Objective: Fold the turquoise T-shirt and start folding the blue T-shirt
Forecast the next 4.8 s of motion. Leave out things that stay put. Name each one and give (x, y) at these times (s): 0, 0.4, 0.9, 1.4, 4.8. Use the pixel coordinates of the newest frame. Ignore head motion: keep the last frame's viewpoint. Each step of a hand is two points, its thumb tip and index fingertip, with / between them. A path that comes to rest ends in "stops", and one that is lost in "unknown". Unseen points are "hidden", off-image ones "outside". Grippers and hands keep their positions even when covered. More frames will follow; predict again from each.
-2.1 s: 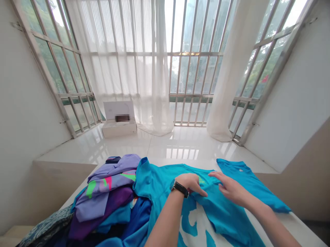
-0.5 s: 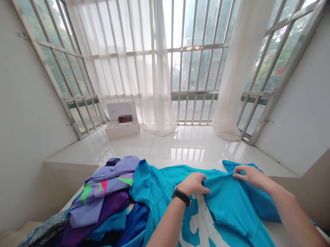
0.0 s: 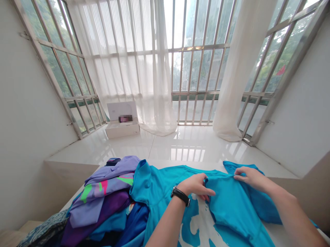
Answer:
turquoise T-shirt with white lettering: (201, 211) (201, 212) (201, 216) outside outside
left hand: (218, 197)/(211, 183) (215, 199)/(211, 179) (216, 205)/(210, 187) (214, 194)/(212, 181) (225, 222)/(215, 196)
right hand: (232, 175)/(235, 178) (233, 176)/(235, 179) (235, 169)/(236, 171) outside/(264, 238) unknown

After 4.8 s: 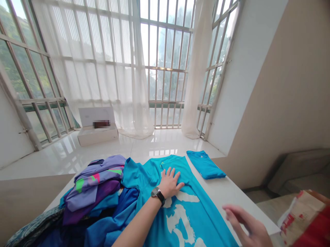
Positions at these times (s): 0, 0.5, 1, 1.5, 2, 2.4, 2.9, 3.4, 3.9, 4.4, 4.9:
turquoise T-shirt with white lettering: (178, 209) (180, 201) (180, 199) (179, 197) (174, 198) (173, 198) (174, 202) (174, 204) (174, 204) (174, 202) (174, 201)
left hand: (185, 183)/(181, 172) (184, 184)/(181, 173) (183, 186)/(182, 175) (183, 184)/(182, 175) (166, 172)/(163, 171) (134, 174)/(132, 165) (132, 165)/(134, 160) unknown

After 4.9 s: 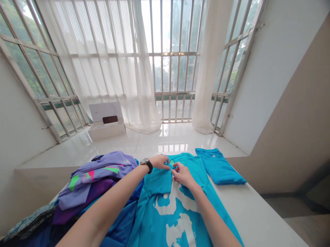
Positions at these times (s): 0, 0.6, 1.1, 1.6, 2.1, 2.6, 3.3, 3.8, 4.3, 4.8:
turquoise T-shirt with white lettering: (176, 206) (176, 207) (179, 203) (180, 202) (180, 201) (180, 201) (179, 200) (179, 200) (181, 198) (180, 196)
left hand: (169, 169)/(168, 165) (168, 159)/(167, 158) (158, 165)/(155, 164) (157, 160)/(154, 159) (156, 161)/(154, 161) (155, 161)/(153, 161) (158, 160)/(158, 159) (176, 174)/(173, 163) stops
right hand: (171, 170)/(172, 168) (166, 168)/(167, 170) (170, 168)/(173, 170) (174, 173)/(179, 177) (177, 174)/(180, 178) (179, 176)/(180, 179) (179, 174)/(180, 174) (181, 171)/(181, 162) stops

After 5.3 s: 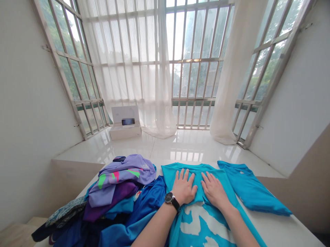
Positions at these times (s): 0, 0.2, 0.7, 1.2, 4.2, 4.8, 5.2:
turquoise T-shirt with white lettering: (201, 213) (200, 213) (201, 215) (202, 210) outside (207, 236) (212, 245)

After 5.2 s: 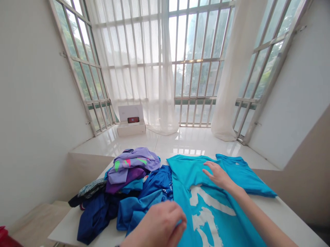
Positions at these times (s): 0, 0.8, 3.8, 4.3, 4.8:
turquoise T-shirt with white lettering: (204, 204) (199, 195) hidden hidden (211, 240)
left hand: (188, 203)/(192, 206) (196, 169)/(191, 159) unknown
right hand: (203, 169)/(202, 164) (197, 171)/(202, 162) unknown

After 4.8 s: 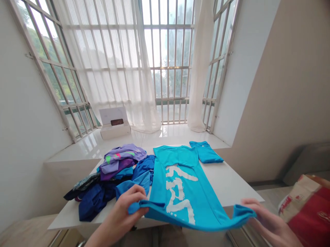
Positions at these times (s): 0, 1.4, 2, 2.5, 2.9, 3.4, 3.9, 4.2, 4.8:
turquoise T-shirt with white lettering: (181, 189) (178, 177) stops
crumpled blue T-shirt: (140, 176) (142, 181) (140, 175) (121, 167) (121, 159) stops
left hand: (149, 205)/(149, 208) (150, 173)/(154, 161) (141, 160)/(147, 153) (120, 150)/(121, 146) (145, 160)/(143, 149) (170, 197)/(171, 180) (173, 170)/(170, 160) (172, 168)/(169, 159) unknown
right hand: (239, 204)/(233, 201) (189, 178)/(193, 168) (189, 178)/(193, 168) (189, 179)/(193, 169) (188, 179)/(192, 168) (187, 179)/(192, 168) (186, 175)/(191, 165) (185, 174)/(190, 164) (186, 176)/(191, 166)

